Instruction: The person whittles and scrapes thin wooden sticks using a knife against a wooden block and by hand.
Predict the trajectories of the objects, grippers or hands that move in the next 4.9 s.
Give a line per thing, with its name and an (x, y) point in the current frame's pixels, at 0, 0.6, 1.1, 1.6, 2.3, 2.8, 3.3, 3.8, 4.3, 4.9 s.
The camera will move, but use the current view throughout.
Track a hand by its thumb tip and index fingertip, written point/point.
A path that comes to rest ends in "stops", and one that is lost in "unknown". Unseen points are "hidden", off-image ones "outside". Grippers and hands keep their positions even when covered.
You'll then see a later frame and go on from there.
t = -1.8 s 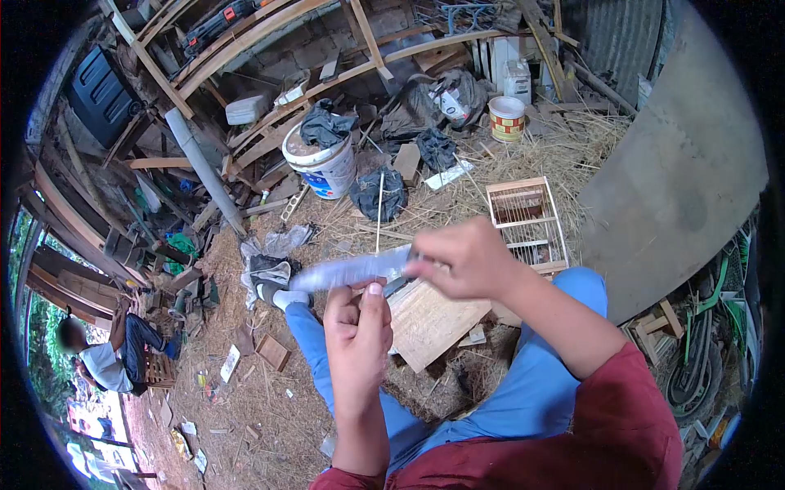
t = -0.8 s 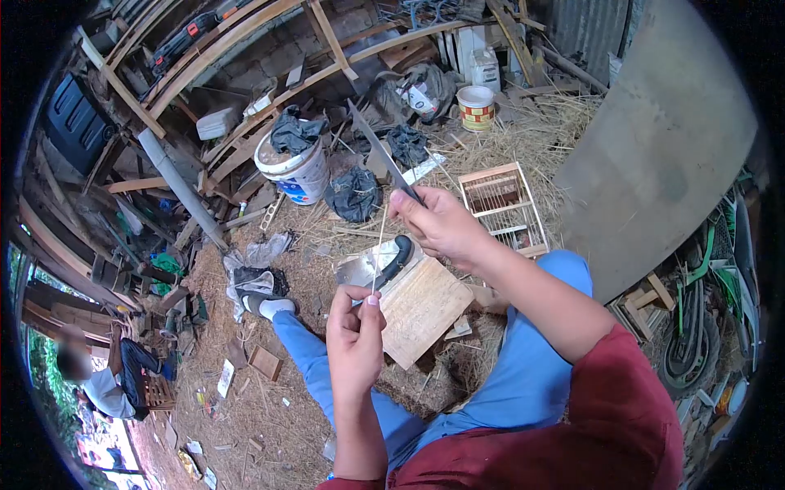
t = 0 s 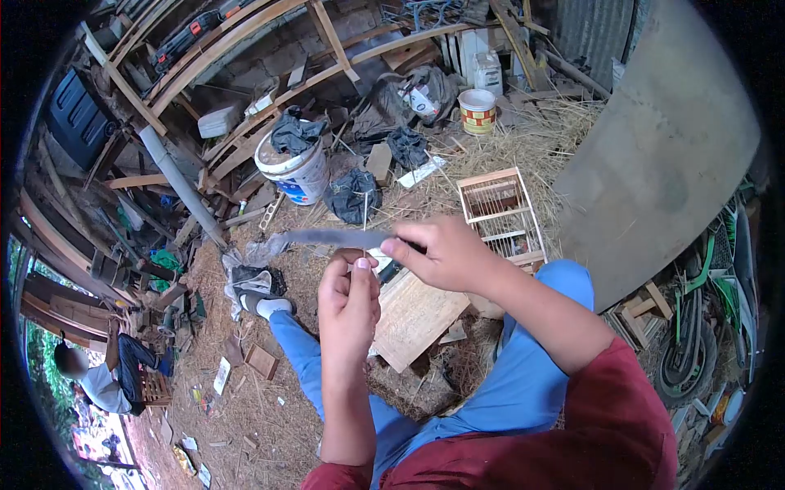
black-handled kitchen knife: (362, 239) (353, 264) (364, 222) (350, 280) (352, 281) (377, 211) (381, 203) (377, 212) (375, 216) hidden
thin wooden stick: (364, 251) (359, 249) (339, 268) (350, 261) (354, 259) (351, 262) (360, 260) (358, 258) (354, 257) (339, 260)
left hand: (362, 258)/(373, 264) (354, 276)/(366, 278) (338, 282)/(354, 283) (346, 285)/(353, 282) (353, 285)/(366, 286) (349, 278)/(362, 284) (355, 281)/(370, 290) (356, 270)/(372, 279) (352, 268)/(365, 275) (293, 265)/(298, 261)
right hand: (385, 250)/(398, 245) (383, 270)/(409, 257) (390, 240)/(415, 245) (381, 282)/(410, 270) (381, 287)/(412, 273) (394, 241)/(424, 239) (395, 219)/(418, 230) (400, 224)/(414, 239) (394, 237)/(423, 238) (408, 200)/(423, 240)

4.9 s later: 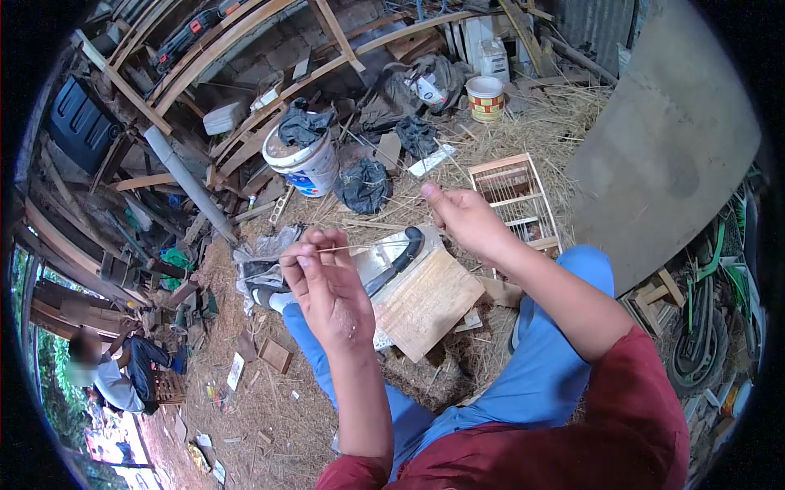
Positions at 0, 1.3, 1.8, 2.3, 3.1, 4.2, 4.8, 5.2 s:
black-handled kitchen knife: hidden (486, 138) (468, 138) (469, 141) (476, 140) (408, 200) (390, 248) (414, 167)
thin wooden stick: (356, 246) (414, 218) (409, 199) (439, 209) (445, 197) (416, 172) (410, 172) (404, 195)
left hand: (308, 253)/(313, 249) (339, 280)/(332, 259) (367, 267)/(366, 266) (419, 273)/(420, 270) (426, 261)/(428, 262) (398, 260)/(409, 252) (391, 263)/(400, 255) (386, 277)/(396, 269)
right hand: (423, 185)/(440, 225) (467, 173)/(467, 178) (460, 176)/(453, 189) (442, 199)/(441, 203) (445, 200)/(445, 208) (440, 218)/(470, 216) (424, 249)/(458, 237) (445, 183)/(470, 195)

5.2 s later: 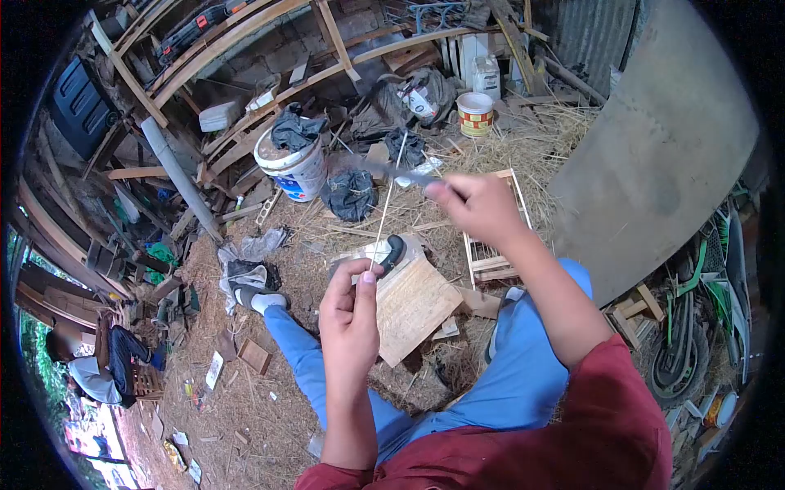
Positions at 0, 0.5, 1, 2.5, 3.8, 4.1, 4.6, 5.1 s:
black-handled kitchen knife: (399, 175) (440, 142) (434, 143) (366, 255) (427, 148) (440, 145) (412, 196) (380, 256)
thin wooden stick: (388, 200) (416, 217) (417, 217) (375, 203) (399, 236) (411, 240) (398, 231) (396, 227)
left hand: (367, 275)/(377, 269) (391, 288)/(398, 284) (397, 267)/(409, 272) (364, 265)/(378, 275) (382, 300)/(390, 311) (397, 300)/(403, 310) (396, 255)/(404, 263) (389, 264)/(394, 262)
right hand: (427, 192)/(450, 204) (428, 185)/(427, 195) (433, 186)/(431, 199) (394, 261)/(415, 251) (420, 192)/(421, 200) (425, 196)/(425, 197) (435, 197)/(434, 214) (410, 263)/(432, 244)

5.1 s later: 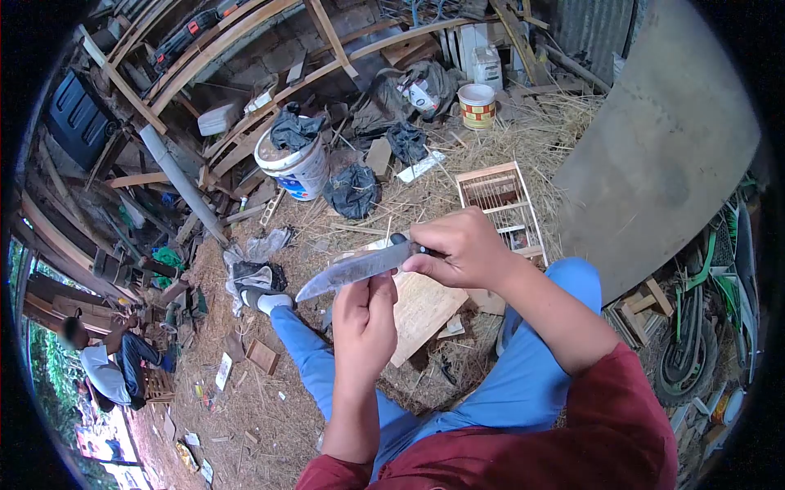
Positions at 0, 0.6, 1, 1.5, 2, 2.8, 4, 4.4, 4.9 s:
black-handled kitchen knife: (372, 263) (372, 260) (399, 188) (376, 243) (365, 261) (365, 262) (374, 262) (373, 261) (397, 199)
thin wooden stick: (388, 233) (379, 237) (378, 256) (369, 261) (375, 242) (370, 245) (383, 243) (381, 243) (371, 256)
right hand: (403, 271)/(427, 249) (402, 263)/(433, 251) (420, 209)/(437, 206) (403, 254)/(432, 242) (397, 264)/(431, 253) (397, 267)/(423, 254) (402, 267)/(425, 250) (402, 263)/(433, 253) (415, 214)/(438, 221)

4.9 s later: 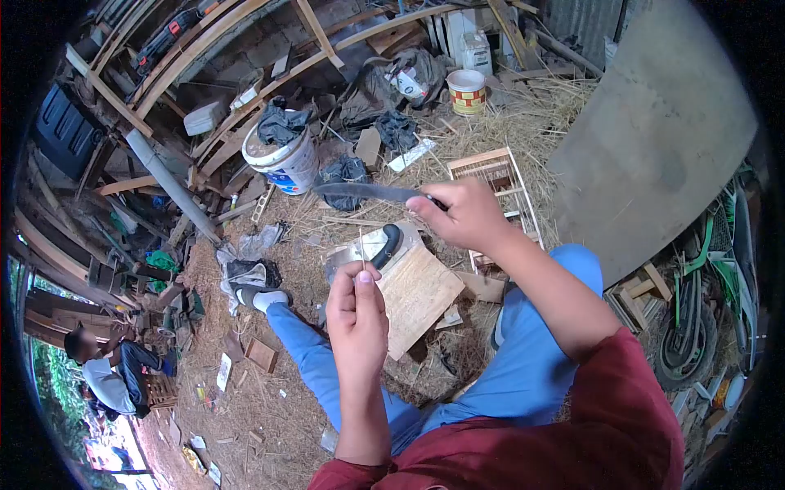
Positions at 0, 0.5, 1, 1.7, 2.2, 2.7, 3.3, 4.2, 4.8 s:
black-handled kitchen knife: (386, 192) (388, 185) (389, 190) (391, 186) (388, 185) (395, 167) (388, 175) (367, 247) (357, 261)
thin wooden stick: (362, 254) (366, 257) (363, 257) (356, 263) (358, 262) (386, 252) (396, 250) (358, 238) (358, 246)
left hand: (365, 272)/(377, 274) (366, 274)/(380, 280) (362, 279)/(379, 283) (354, 282)/(369, 288) (357, 282)/(372, 283) (381, 268)/(394, 270) (394, 260)/(406, 265) (356, 265)/(366, 261) (357, 271)/(363, 271)
right hand: (405, 207)/(430, 212) (411, 200)/(432, 202) (408, 209)/(436, 211) (414, 199)/(438, 206) (406, 200)/(432, 214) (399, 199)/(405, 226) (394, 229)/(397, 232) (392, 252)/(422, 239) (386, 261)/(414, 253)

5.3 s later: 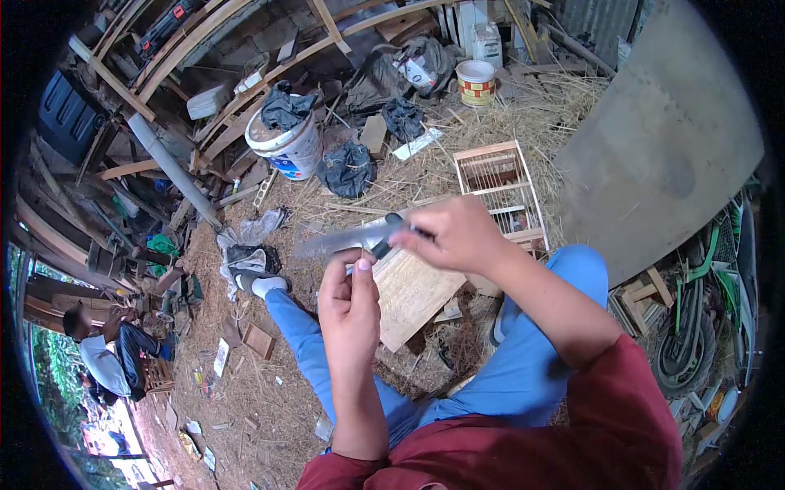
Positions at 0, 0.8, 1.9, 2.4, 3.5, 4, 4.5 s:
black-handled kitchen knife: (365, 235) (364, 239) (381, 204) (366, 241) (373, 216) (375, 219) (376, 225)
left hand: (362, 261)/(371, 260) (363, 263)/(368, 261) (368, 264)/(371, 259) (362, 260)/(362, 256) (370, 268)/(372, 264) (371, 272)/(376, 268) (377, 269)/(383, 265)
right hand: (393, 247)/(424, 238) (389, 248)/(419, 239) (401, 213)/(433, 216) (392, 247)/(425, 236) (400, 231)/(427, 224) stops

